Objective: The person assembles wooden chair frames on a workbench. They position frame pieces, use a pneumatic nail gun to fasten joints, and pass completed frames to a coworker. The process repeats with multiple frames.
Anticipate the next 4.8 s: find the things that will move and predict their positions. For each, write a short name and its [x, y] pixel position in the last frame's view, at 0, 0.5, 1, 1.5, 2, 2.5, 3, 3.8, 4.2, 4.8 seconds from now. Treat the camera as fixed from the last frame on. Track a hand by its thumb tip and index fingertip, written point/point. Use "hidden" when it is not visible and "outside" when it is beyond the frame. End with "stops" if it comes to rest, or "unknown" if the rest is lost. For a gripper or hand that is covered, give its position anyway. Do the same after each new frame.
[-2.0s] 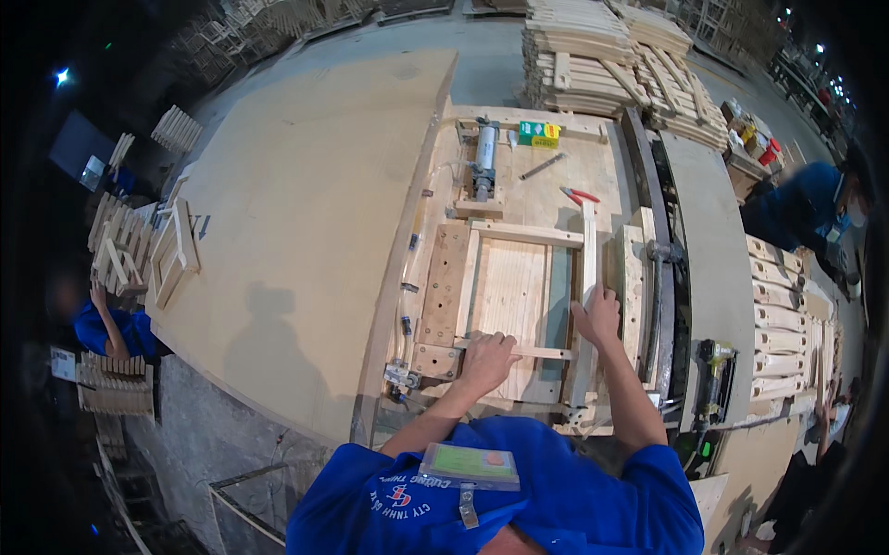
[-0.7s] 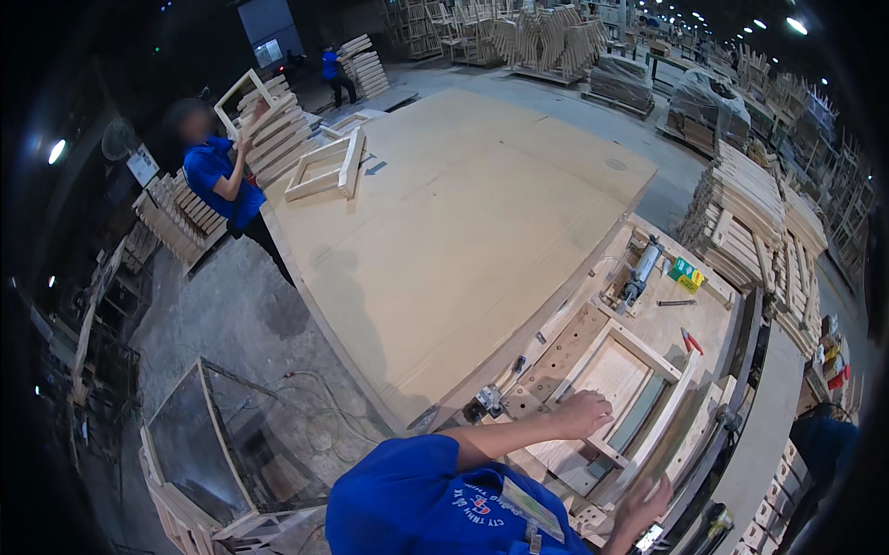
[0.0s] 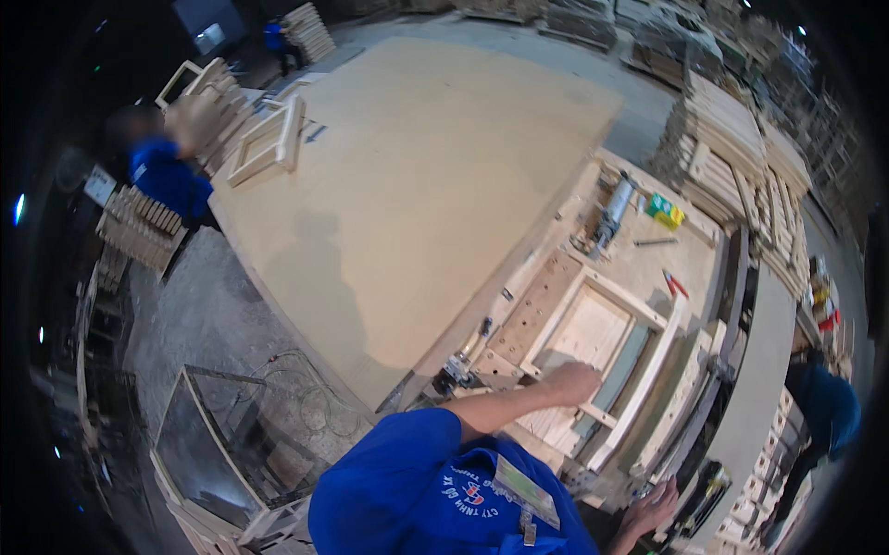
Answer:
dark gray mallet: [710, 393] [710, 393] [710, 393] [695, 376] [718, 272] [632, 255] [690, 452] [600, 273] [689, 342] [691, 369]
right hand: [661, 487]/[673, 480] [631, 478]/[646, 467] [687, 455]/[703, 451] [659, 415]/[674, 411] [694, 334]/[676, 340] [630, 322]/[621, 339] [643, 490]/[630, 483] [604, 304]/[602, 320] [676, 366]/[678, 371] [703, 471]/[724, 474]

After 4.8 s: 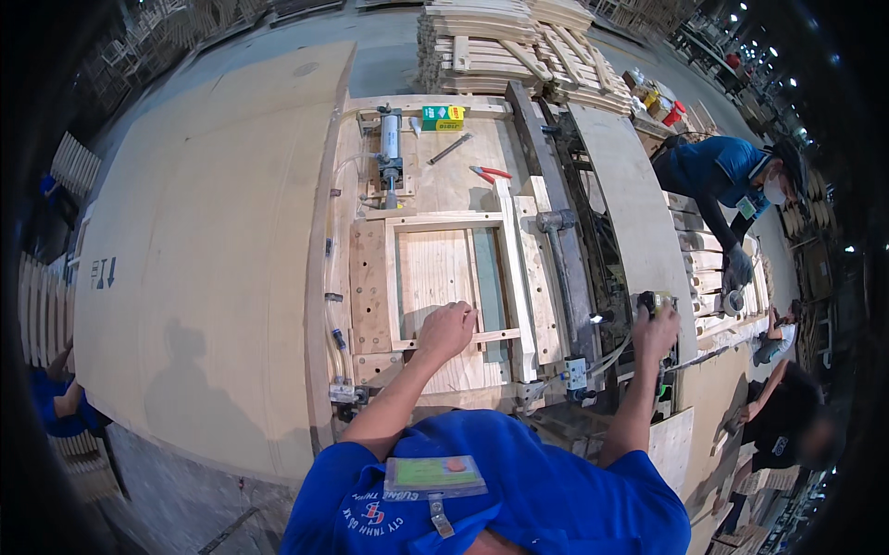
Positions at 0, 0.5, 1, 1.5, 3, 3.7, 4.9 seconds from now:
yellow pneumatic nail gun: [658, 322] [668, 317] [562, 353] [541, 349] [427, 221] [414, 229] [440, 336]
left hand: [472, 311]/[465, 315] [476, 313]/[470, 314] [535, 371]/[533, 376] [536, 366]/[534, 370] [464, 236]/[459, 234] [454, 244]/[453, 247] [467, 356]/[472, 357]
right hand: [638, 308]/[660, 297] [660, 319]/[669, 311] [558, 357]/[557, 357] [532, 355]/[536, 352] [439, 231]/[444, 219] [429, 241]/[433, 230] [445, 353]/[449, 333]

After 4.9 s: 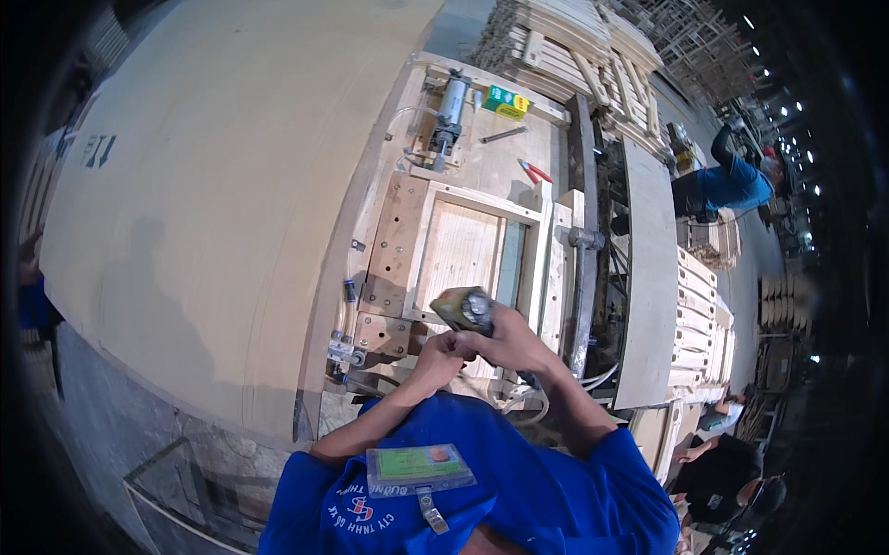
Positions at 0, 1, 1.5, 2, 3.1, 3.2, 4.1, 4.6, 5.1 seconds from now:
light wooden chair frame: [481, 264] [481, 264] [481, 264] [476, 262] [478, 247] [476, 248] [499, 248] [543, 155] [226, 281]
yellow pneumatic nail gun: [472, 319] [647, 365] stops
left hand: [471, 344]/[474, 346] [400, 339]/[395, 335] [482, 336]/[483, 319] [476, 333]/[473, 319] [488, 333]/[485, 318] [484, 335]/[482, 319] [503, 329]/[501, 316] [591, 302]/[573, 232] [157, 345]/[180, 291]
right hand: [463, 337]/[469, 317] [637, 358]/[658, 348] [567, 390]/[559, 390] [576, 385]/[573, 384] [516, 303]/[517, 286] [513, 304]/[513, 288] [537, 299]/[548, 284] [560, 268]/[603, 232] [442, 343]/[450, 314]

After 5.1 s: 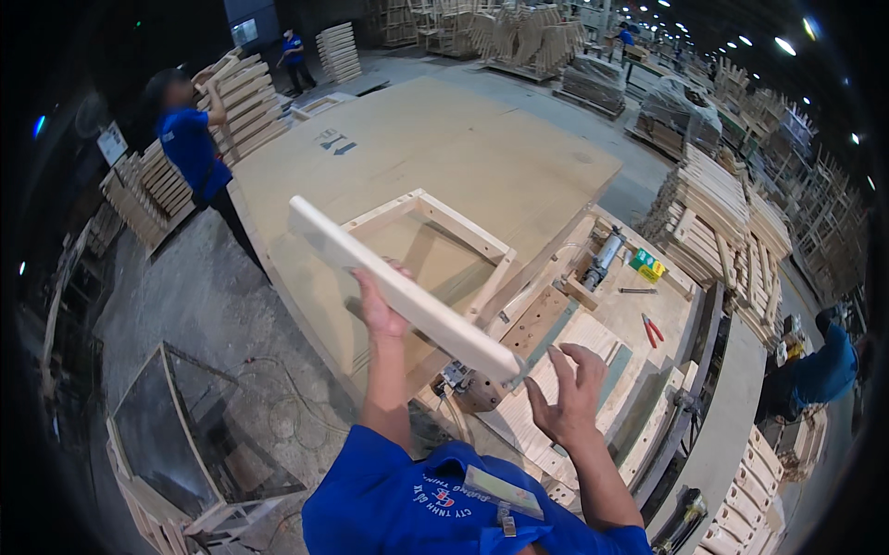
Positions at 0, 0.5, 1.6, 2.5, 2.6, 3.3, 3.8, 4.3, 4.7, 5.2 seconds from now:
light wooden chair frame: [417, 275] [388, 276] [300, 154] hidden hidden hidden hidden hidden hidden hidden
light wooden chair frame: hidden hidden hidden hidden hidden outside outside hidden outside [621, 404]
left hand: [348, 271]/[384, 258] [376, 312]/[360, 295] [369, 272]/[357, 266] [392, 282]/[380, 271] [397, 286]/[384, 272] [553, 462]/[557, 451] [517, 486]/[520, 470] [578, 515]/[584, 504] [622, 546]/[634, 540] [587, 448]/[586, 436]
right hand: [534, 382]/[552, 349] [563, 419]/[575, 394] [552, 451]/[562, 433] [511, 468]/[524, 455] [513, 470]/[526, 456] outside outside unknown

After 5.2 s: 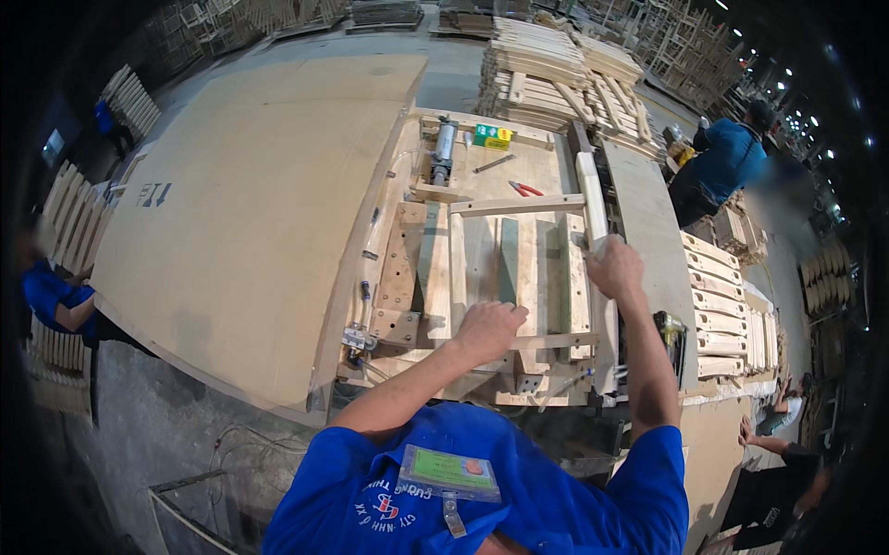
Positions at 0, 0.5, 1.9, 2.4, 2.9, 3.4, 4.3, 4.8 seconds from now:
light wooden chair frame: [525, 275] [489, 265] [486, 273] [481, 265] [484, 271] [484, 272] stops
dark gray mallet: [601, 268] [601, 268] [601, 268] [601, 268] [601, 268] [601, 268] [577, 258] [515, 149]
left hand: [525, 331]/[518, 321] [491, 324]/[486, 315] [426, 316]/[426, 311] [432, 291]/[432, 288] [478, 289]/[472, 291] stops
right hand: [593, 256]/[610, 252] [542, 257]/[554, 254] [460, 306]/[466, 313] [467, 309]/[470, 314] [577, 361]/[583, 356] [597, 353]/[600, 351] [566, 284]/[580, 278] [521, 189]/[514, 202]

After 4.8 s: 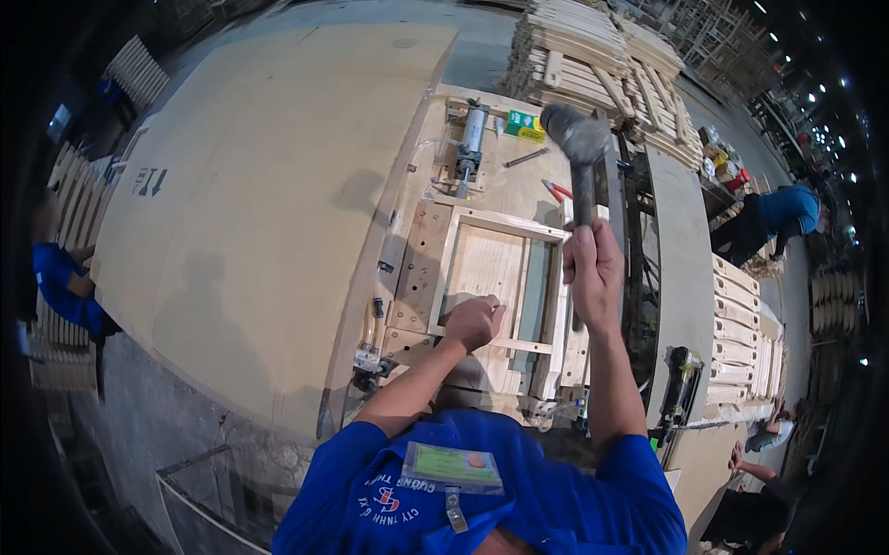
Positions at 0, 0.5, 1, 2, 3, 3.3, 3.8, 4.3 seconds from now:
dark gray mallet: [582, 180] [484, 192] [534, 260] [607, 244] [617, 291] [611, 284] [615, 277] [613, 277]
right hand: [579, 226]/[568, 236] [495, 227]/[497, 241] [530, 294]/[521, 312] [586, 295]/[572, 304] [602, 306]/[605, 316] [599, 299]/[602, 307] [596, 296]/[610, 296] [670, 390]/[693, 387]

